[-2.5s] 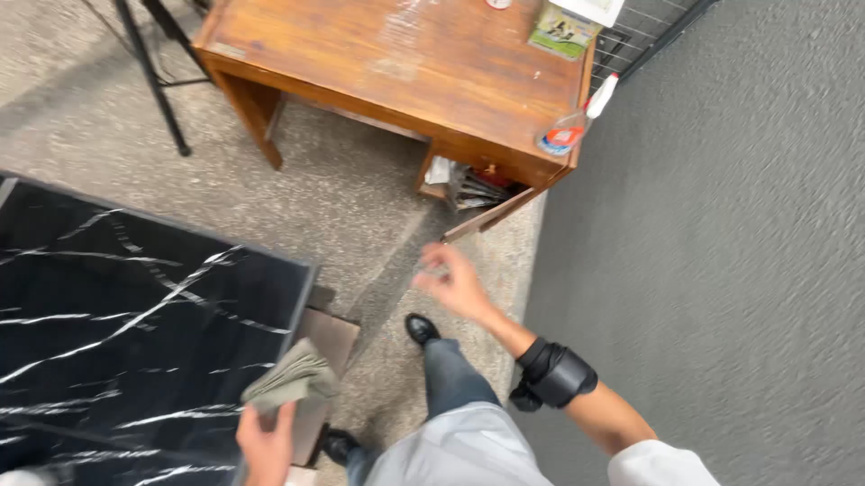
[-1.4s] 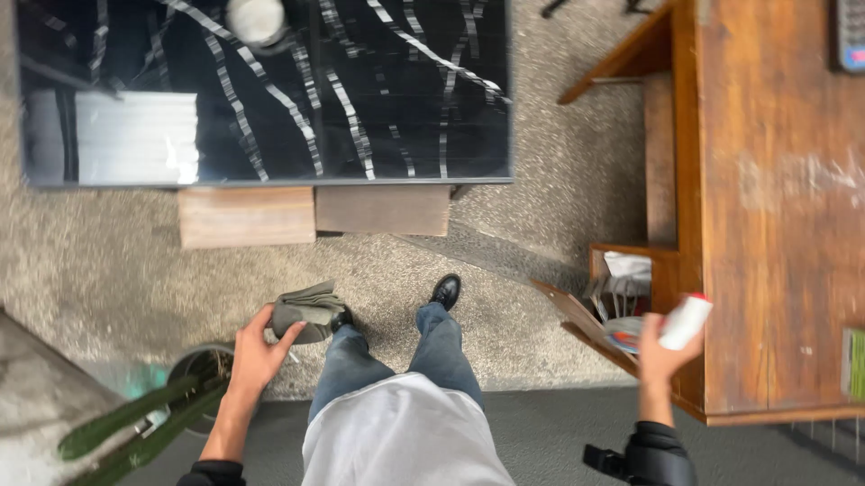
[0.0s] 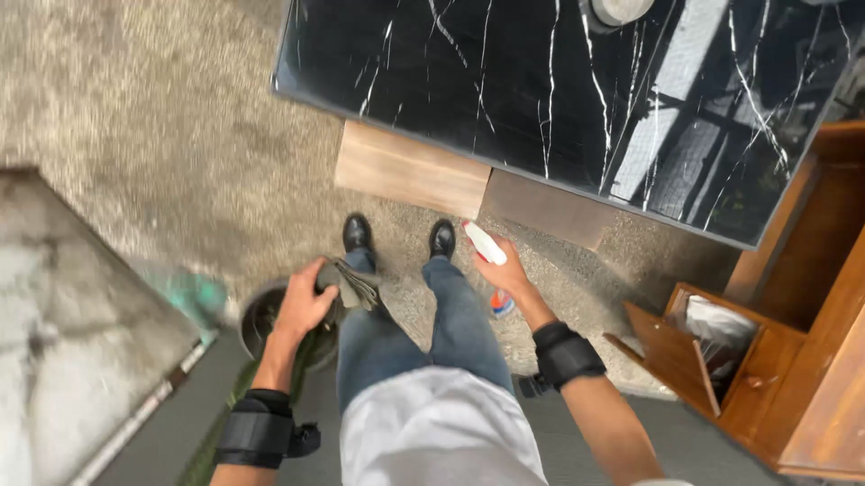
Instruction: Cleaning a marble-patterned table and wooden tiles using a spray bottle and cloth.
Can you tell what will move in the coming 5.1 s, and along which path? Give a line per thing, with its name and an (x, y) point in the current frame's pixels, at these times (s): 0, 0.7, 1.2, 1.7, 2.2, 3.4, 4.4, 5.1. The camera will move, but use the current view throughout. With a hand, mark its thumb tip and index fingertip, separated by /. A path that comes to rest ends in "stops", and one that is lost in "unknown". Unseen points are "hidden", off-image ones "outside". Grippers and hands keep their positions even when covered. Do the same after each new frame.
clear spray bottle with white and red trigger: (495, 273) (480, 242) (526, 253) (562, 255) (577, 263) (478, 219) (477, 226) (481, 237)
folded olive-green cloth: (350, 285) (307, 226) (433, 260) (480, 251) (505, 261) (341, 182) (351, 183) (343, 183)
light wood-grain stool: (412, 165) (412, 165) (412, 165) (412, 165) (412, 165) (412, 192) (414, 202) (410, 208)
left hand: (333, 283)/(321, 255) (309, 195)/(308, 201) (445, 229)/(445, 234) (469, 220)/(480, 222) (492, 232)/(504, 238) (336, 137)/(330, 135) (345, 141)/(340, 140) (349, 151)/(345, 164)
right hand: (474, 254)/(468, 238) (495, 230)/(500, 221) (547, 251)/(545, 246) (577, 250)/(569, 241) (590, 255)/(583, 253) (520, 187)/(511, 182) (506, 198)/(502, 197) (504, 205)/(500, 206)

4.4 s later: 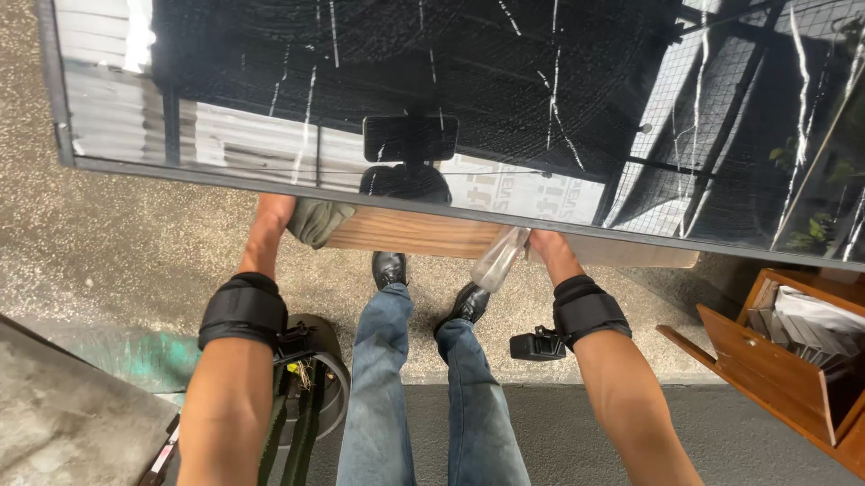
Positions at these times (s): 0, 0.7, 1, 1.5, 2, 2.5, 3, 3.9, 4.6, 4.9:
clear spray bottle with white and red trigger: (504, 254) (510, 266) (507, 300) (488, 311) (488, 311) (551, 321) (681, 269) (699, 265) (712, 282) (706, 313)
folded olive-green cloth: (319, 220) (307, 226) (312, 270) (313, 289) (313, 288) (370, 288) (530, 231) hidden (538, 234) (534, 268)
light wood-grain stool: (412, 232) (408, 242) (409, 256) (406, 250) (403, 255) stops
dark grey-brown stool: (629, 252) (629, 252) (629, 252) (629, 252) (629, 252) (629, 252) (633, 239) (615, 243) (623, 256) (619, 276)
left hand: (298, 163)/(291, 156) (306, 182)/(305, 194) (312, 217)/(310, 235) (305, 236)/(296, 246) (302, 237)/(297, 242) (370, 239)/(351, 245) (540, 207)/(518, 191) (528, 201)/(509, 193) (522, 209)/(505, 203) (524, 262)/(519, 261)
right hand: (534, 197)/(527, 192) (531, 206)/(525, 203) (511, 263)/(505, 253) (498, 274)/(496, 261) (499, 270)/(494, 264) (568, 287)/(559, 262) (671, 225)/(672, 214) (691, 208)/(685, 204) (693, 250)/(684, 246) (688, 287)/(678, 280)

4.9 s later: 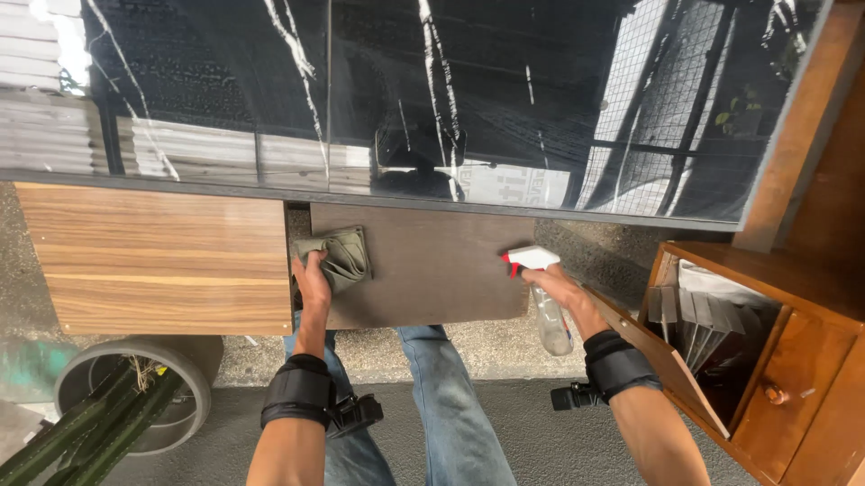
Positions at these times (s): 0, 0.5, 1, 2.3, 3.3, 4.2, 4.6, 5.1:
clear spray bottle with white and red trigger: (547, 306) (527, 324) (522, 332) (37, 472) (109, 459) outside outside outside
folded olive-green cloth: (338, 258) (331, 274) (322, 296) outside outside outside outside outside
dark grey-brown stool: (422, 265) (413, 269) (383, 240) stops
left hand: (318, 252)/(321, 251) (313, 265)/(316, 262) (307, 297)/(306, 287) outside outside outside outside outside
right hand: (524, 276)/(523, 269) (508, 291)/(510, 291) (514, 300)/(516, 286) outside (38, 430)/(45, 406) outside/(12, 425) outside outside

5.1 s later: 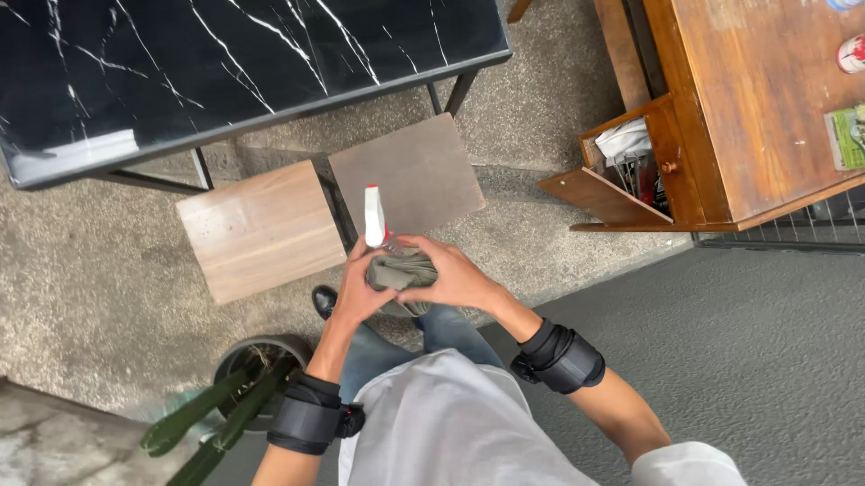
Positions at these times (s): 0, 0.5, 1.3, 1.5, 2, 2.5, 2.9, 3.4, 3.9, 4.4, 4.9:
clear spray bottle with white and red trigger: (380, 240) (361, 248) (311, 276) (312, 281) (317, 281) (391, 257) (428, 231) (431, 236) (463, 252) (474, 217) (429, 85)
folded olive-green cloth: (401, 271) (394, 266) (435, 246) (442, 259) (461, 263) (501, 252) (556, 246) (574, 240) (570, 235) (552, 233) (454, 134)
left hand: (401, 286)/(397, 255) (371, 234)/(364, 213) (342, 264)/(332, 239) (341, 268)/(332, 243) (352, 270)/(343, 246) (428, 252)/(421, 226) (463, 218)/(450, 202) (441, 212)/(421, 202) (485, 230)/(469, 218) (486, 200)/(460, 182) (454, 70)/(423, 31)
right hand: (400, 300)/(397, 236) (396, 271)/(396, 247) (439, 255)/(443, 232) (446, 267)/(447, 242) (465, 272)/(468, 249) (504, 262)/(509, 239) (561, 255)/(562, 234) (577, 247)/(573, 226) (576, 243)/(574, 219) (559, 229)/(549, 215) (454, 138)/(448, 124)

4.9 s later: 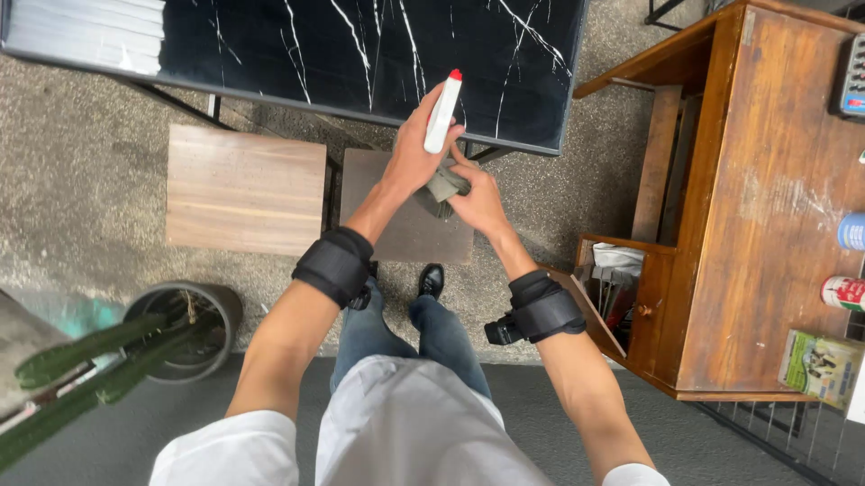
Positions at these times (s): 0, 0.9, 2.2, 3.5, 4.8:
clear spray bottle with white and red trigger: (432, 135) (410, 104) (442, 78) (442, 78) hidden
folded olive-green cloth: (443, 188) (426, 164) (430, 230) (227, 234) (253, 204)
left hand: (462, 131)/(444, 81) (444, 109)/(417, 55) (403, 246)/(388, 195) (224, 259)/(190, 198) (250, 232)/(241, 203)
right hand: (440, 192)/(441, 175) (419, 160)/(424, 141) (441, 237)/(440, 218) (242, 239)/(252, 232) (251, 236)/(253, 206)

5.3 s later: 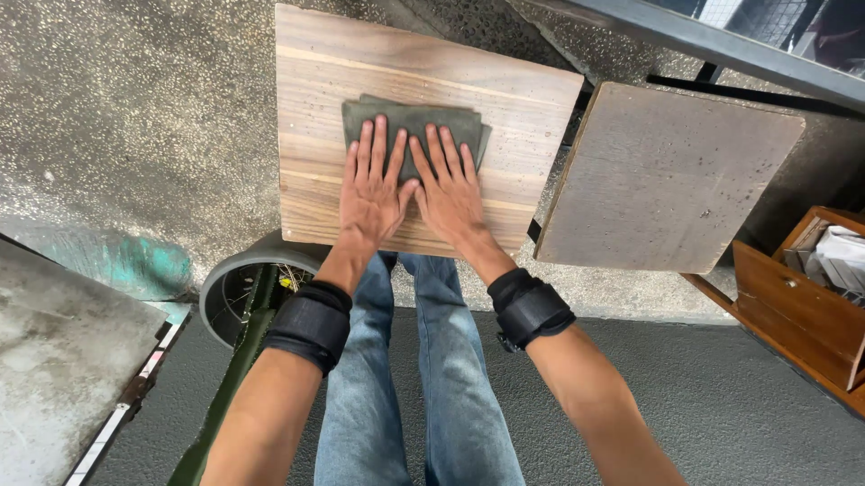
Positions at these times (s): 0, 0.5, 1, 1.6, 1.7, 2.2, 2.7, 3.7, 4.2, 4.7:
folded olive-green cloth: (414, 135) (421, 75) (469, 57) (527, 80) (533, 86) (540, 109) (528, 152) (404, 212) (320, 199) (292, 172)
left hand: (418, 180)/(401, 128) (438, 120)/(405, 67) (486, 102)/(456, 46) (536, 123)/(520, 65) (538, 129)/(526, 72) (542, 150)/(536, 94) (523, 197)/(525, 144) (402, 252)/(386, 210) (330, 233)/(299, 196) (315, 206)/(272, 174)
right hand: (415, 187)/(416, 139) (431, 127)/(422, 75) (476, 105)/(471, 55) (521, 127)/(529, 79) (525, 134)/(534, 87) (530, 152)/(542, 110) (514, 199)/(528, 159) (400, 257)/(395, 220) (330, 238)/(308, 202) (314, 213)/(280, 176)

